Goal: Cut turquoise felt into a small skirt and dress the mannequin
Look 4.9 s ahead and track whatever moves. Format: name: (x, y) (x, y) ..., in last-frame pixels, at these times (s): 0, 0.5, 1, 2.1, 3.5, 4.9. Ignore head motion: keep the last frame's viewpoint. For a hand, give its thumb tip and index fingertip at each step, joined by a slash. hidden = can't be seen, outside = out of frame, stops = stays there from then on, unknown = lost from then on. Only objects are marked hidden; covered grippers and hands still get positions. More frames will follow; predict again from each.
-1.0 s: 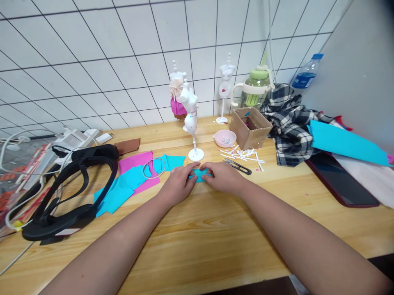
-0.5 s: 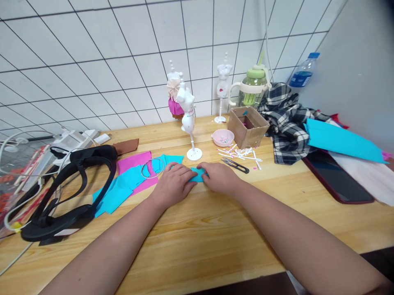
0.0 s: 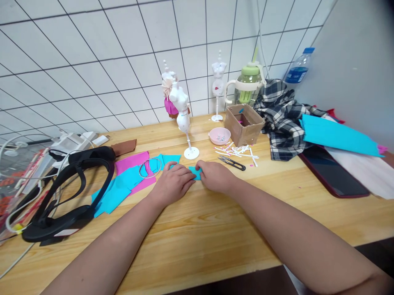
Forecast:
small turquoise felt piece: (195, 173) (195, 173) (194, 177) (185, 168) stops
left hand: (194, 180)/(195, 179) (192, 179)/(192, 178) (190, 177)/(192, 171) (182, 166)/(182, 164) (182, 167)/(189, 164) (188, 171)/(190, 175)
right hand: (203, 173)/(198, 170) (202, 177)/(200, 176) (202, 173)/(198, 173) (195, 169)/(195, 170) (191, 169)/(192, 168) (220, 158)/(227, 159)

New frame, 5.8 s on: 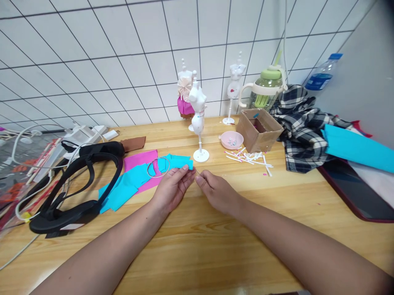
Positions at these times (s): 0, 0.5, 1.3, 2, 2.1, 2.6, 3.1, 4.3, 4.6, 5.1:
small turquoise felt piece: (186, 165) (188, 167) (190, 168) (190, 167) (193, 171) (195, 172) (195, 172) (197, 173) (197, 174) (190, 167)
black thread snips: (199, 175) (199, 177) (201, 183) (206, 173) (205, 177) (207, 180) (206, 182) (205, 183) (205, 184) (204, 181)
left hand: (188, 166)/(186, 170) (191, 167)/(191, 171) (195, 170)/(193, 176) (193, 169)/(193, 173) (196, 173)/(195, 176) (198, 176)/(197, 180) (199, 175)/(197, 179) (202, 178)/(198, 184) (202, 178)/(198, 185) (194, 169)/(190, 174)
right hand: (196, 178)/(201, 186) (196, 181)/(196, 189) (195, 182)/(191, 183) (206, 173)/(209, 185) (207, 174)/(210, 186) (209, 178)/(213, 190) (207, 179)/(212, 192) (204, 181)/(213, 191) (205, 181)/(213, 192) (202, 180)/(209, 190)

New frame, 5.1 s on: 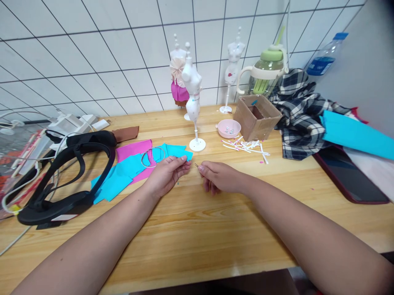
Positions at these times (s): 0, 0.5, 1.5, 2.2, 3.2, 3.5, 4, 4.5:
small turquoise felt piece: (185, 155) (188, 157) (189, 157) (187, 157) (191, 161) (191, 162) (191, 161) (191, 159)
black thread snips: (199, 168) (203, 180) (202, 178) (199, 166) (199, 169) (199, 169) (200, 168) (210, 160)
left hand: (189, 157)/(185, 162) (191, 159)/(190, 164) (192, 160)/(190, 165) (190, 159)/(189, 163) (196, 164)/(191, 170) (196, 165)/(191, 170) (196, 164)/(192, 168) (195, 162)/(193, 165)
right hand: (198, 168)/(205, 178) (193, 170)/(195, 177) (193, 169)/(192, 175) (198, 167)/(202, 178) (200, 168)/(208, 179) (200, 168)/(207, 180) (202, 169)/(208, 179) (197, 167)/(201, 169)

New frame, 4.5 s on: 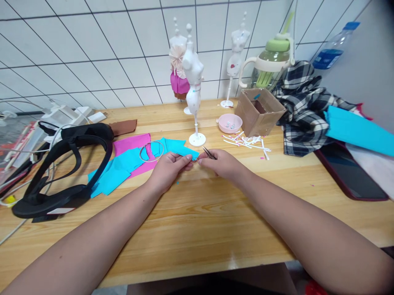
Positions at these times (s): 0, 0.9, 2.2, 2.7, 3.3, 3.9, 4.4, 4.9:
black thread snips: (210, 155) (204, 166) (200, 171) (201, 172) (202, 159) (202, 163) stops
right hand: (197, 162)/(201, 164) (197, 161)/(199, 167) (193, 165)/(194, 171) (194, 165)/(197, 171) (205, 157)/(205, 166) (203, 161)/(204, 171) (203, 162)/(206, 172) (204, 162)/(207, 171)

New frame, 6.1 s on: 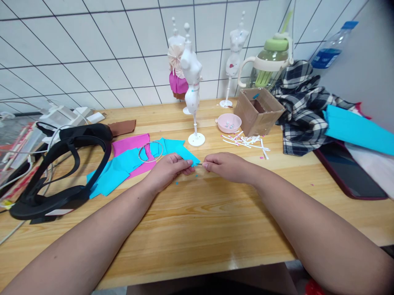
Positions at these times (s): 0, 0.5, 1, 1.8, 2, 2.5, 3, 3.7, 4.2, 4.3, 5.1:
black thread snips: (201, 164) (203, 161) (204, 174) (205, 175) (207, 174) (201, 162) (201, 162) (202, 163) (203, 163) (203, 163) (213, 151)
right hand: (203, 165)/(210, 173) (203, 164)/(207, 172) (195, 166)/(196, 173) (196, 168)/(197, 173) (197, 167)/(199, 173) (202, 164)/(204, 172) (202, 165)/(207, 173) (203, 166)/(209, 173) (204, 166)/(210, 172) (204, 165)/(210, 172) (196, 163)/(200, 160)

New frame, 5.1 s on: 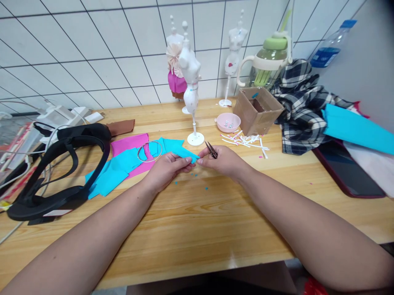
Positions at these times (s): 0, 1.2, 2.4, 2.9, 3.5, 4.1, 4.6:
black thread snips: (212, 151) (195, 157) (196, 156) (198, 153) (203, 163) (202, 164) (203, 167)
left hand: (194, 160)/(194, 160) (187, 153)/(185, 157) (188, 155)/(187, 157) (188, 155)/(186, 158) (197, 165)/(197, 167) (197, 166)/(195, 171) (198, 168)/(191, 175)
right hand: (196, 163)/(199, 159) (194, 160)/(193, 166) (194, 159)/(197, 166) (201, 155)/(199, 165) (201, 157)/(209, 168) (200, 159)/(211, 172) (201, 162)/(210, 173)

